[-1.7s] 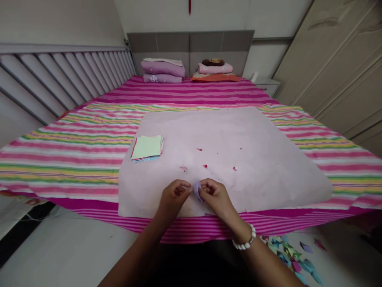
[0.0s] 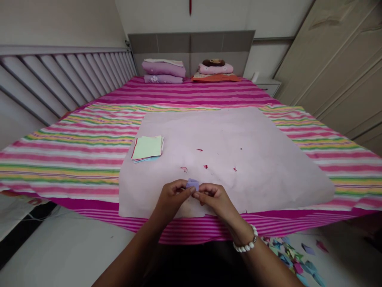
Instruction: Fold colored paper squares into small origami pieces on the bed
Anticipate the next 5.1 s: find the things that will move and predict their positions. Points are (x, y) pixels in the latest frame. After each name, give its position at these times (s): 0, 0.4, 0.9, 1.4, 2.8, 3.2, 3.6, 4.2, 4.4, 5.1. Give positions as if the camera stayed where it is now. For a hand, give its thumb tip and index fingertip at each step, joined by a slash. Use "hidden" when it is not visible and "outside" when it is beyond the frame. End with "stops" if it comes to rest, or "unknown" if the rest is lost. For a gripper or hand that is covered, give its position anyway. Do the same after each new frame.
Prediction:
left hand: (195, 189)/(195, 190) (195, 185)/(189, 173) (194, 181)/(191, 184) (193, 187)/(188, 186) (197, 191)/(192, 189) (196, 190)/(190, 192) (196, 191)/(197, 187) (194, 189)/(198, 187) (196, 189)/(197, 189) (193, 182)/(192, 189)
right hand: (193, 195)/(194, 194) (192, 192)/(195, 198) (191, 192)/(195, 199) (197, 193)/(199, 177) (198, 191)/(199, 186) (198, 192)/(202, 188) (198, 191)/(202, 188) (200, 189)/(196, 187) (200, 189)/(198, 193) (199, 184)/(204, 189)

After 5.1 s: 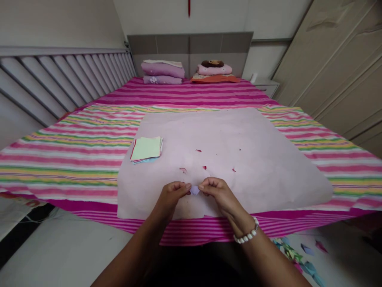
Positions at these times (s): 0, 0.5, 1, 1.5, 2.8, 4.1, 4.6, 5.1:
small purple origami piece: (195, 190) (195, 188) (191, 174) (188, 168) (189, 169) (260, 116) stops
left hand: (191, 184)/(190, 191) (190, 189)/(194, 188) (189, 174)/(189, 175) (187, 168)/(187, 168) (184, 170)/(188, 168) (186, 171)/(189, 166) unknown
right hand: (198, 186)/(202, 190) (197, 184)/(205, 189) (195, 174)/(195, 170) (193, 167)/(191, 168) (195, 173)/(189, 169) (264, 119)/(259, 118) (259, 118)/(259, 119) (226, 134)/(224, 131)

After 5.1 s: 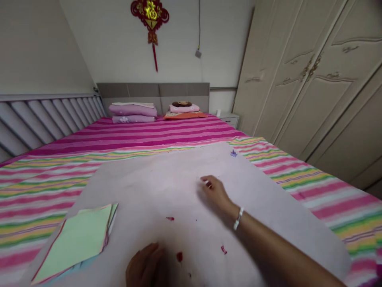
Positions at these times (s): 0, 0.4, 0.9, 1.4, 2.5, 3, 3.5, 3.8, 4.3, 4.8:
light green paper square: (78, 238) (78, 238) (78, 238) (78, 238) (83, 230) (85, 231) (86, 230) (85, 231) (83, 234) (79, 236)
left hand: (158, 260)/(162, 250) (115, 273)/(122, 260) (94, 257)/(94, 236) (89, 253)/(93, 236) (86, 253)/(95, 240) (88, 247)/(85, 255) (90, 249)/(76, 262) (90, 250)/(77, 260) (79, 253)/(76, 266) (77, 262)/(83, 243)
right hand: (204, 184)/(201, 180) (151, 273)/(142, 275) (148, 282)/(138, 279) (148, 282)/(139, 278) (148, 280)/(139, 279) (148, 281)/(138, 279) (133, 279)/(126, 266) (92, 281)/(92, 247) (97, 277)/(96, 247) (99, 278)/(95, 249)

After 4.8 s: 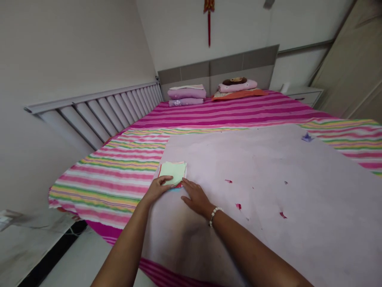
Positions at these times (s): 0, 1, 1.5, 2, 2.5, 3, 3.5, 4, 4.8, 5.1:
light green paper square: (173, 172) (182, 183) (220, 215) (226, 234) (229, 223) (228, 232) (222, 226) (225, 231) (233, 259) (235, 268)
left hand: (174, 184)/(173, 178) (166, 178)/(169, 176) (199, 196)/(197, 201) (211, 242)/(189, 199) (216, 230)/(215, 223) (216, 219)/(210, 199) (219, 221)/(221, 214) (224, 230)/(226, 218) (232, 244)/(236, 238) (225, 242)/(231, 233)
right hand: (183, 197)/(180, 183) (207, 184)/(206, 176) (237, 216)/(237, 219) (256, 248)/(251, 245) (255, 245)/(261, 250) (244, 237)/(241, 223) (243, 264)/(243, 231) (250, 253)/(235, 248) (240, 235)/(240, 233) (245, 236)/(242, 231)

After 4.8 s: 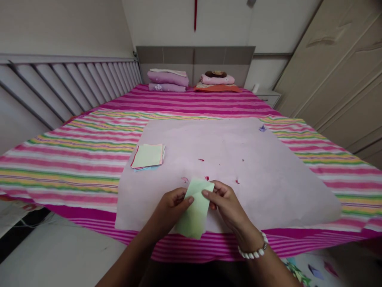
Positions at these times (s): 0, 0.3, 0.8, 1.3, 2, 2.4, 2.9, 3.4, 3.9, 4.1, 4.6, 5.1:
light green paper square: (195, 207) (196, 213) (194, 205) (197, 191) (202, 206) (201, 208) (199, 209) (198, 211) (198, 199) (196, 199) (197, 204) (196, 200)
left hand: (196, 198)/(200, 196) (191, 198)/(197, 193) (193, 195)/(193, 184) (187, 199)/(193, 195) (192, 208)/(195, 203) (192, 202)/(187, 196) (193, 200)/(193, 199) (192, 198)/(193, 199) (191, 195)/(189, 189) (190, 193)/(194, 193) (193, 195)/(196, 199) (192, 193)/(199, 196)
right hand: (202, 191)/(203, 192) (206, 193)/(204, 190) (200, 192)/(201, 179) (198, 215)/(195, 204) (204, 193)/(205, 188) (204, 192)/(205, 188) (204, 193)/(204, 191) (211, 195)/(207, 198) (196, 196)/(195, 195) (198, 190)/(195, 196) (202, 190)/(197, 192) (199, 201)/(196, 191)

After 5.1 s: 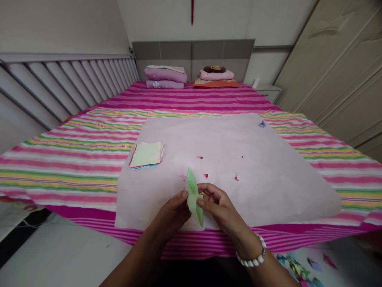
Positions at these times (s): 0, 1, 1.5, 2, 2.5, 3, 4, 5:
light green paper square: (194, 199) (194, 191) (194, 189) (195, 189) (196, 189) (196, 189) (194, 188) (196, 184)
left hand: (190, 191)/(197, 194) (192, 192)/(194, 193) (192, 190)/(194, 185) (192, 186)/(193, 186) (191, 184)/(195, 181) (190, 186)/(195, 181) (189, 184)/(192, 181) (192, 188)/(187, 175)
right hand: (197, 200)/(194, 189) (196, 191)/(191, 185) (199, 189)/(192, 188) (201, 186)/(195, 183) (203, 186)/(195, 181) (203, 186)/(197, 181) (201, 182)/(196, 183) (196, 190)/(199, 194)

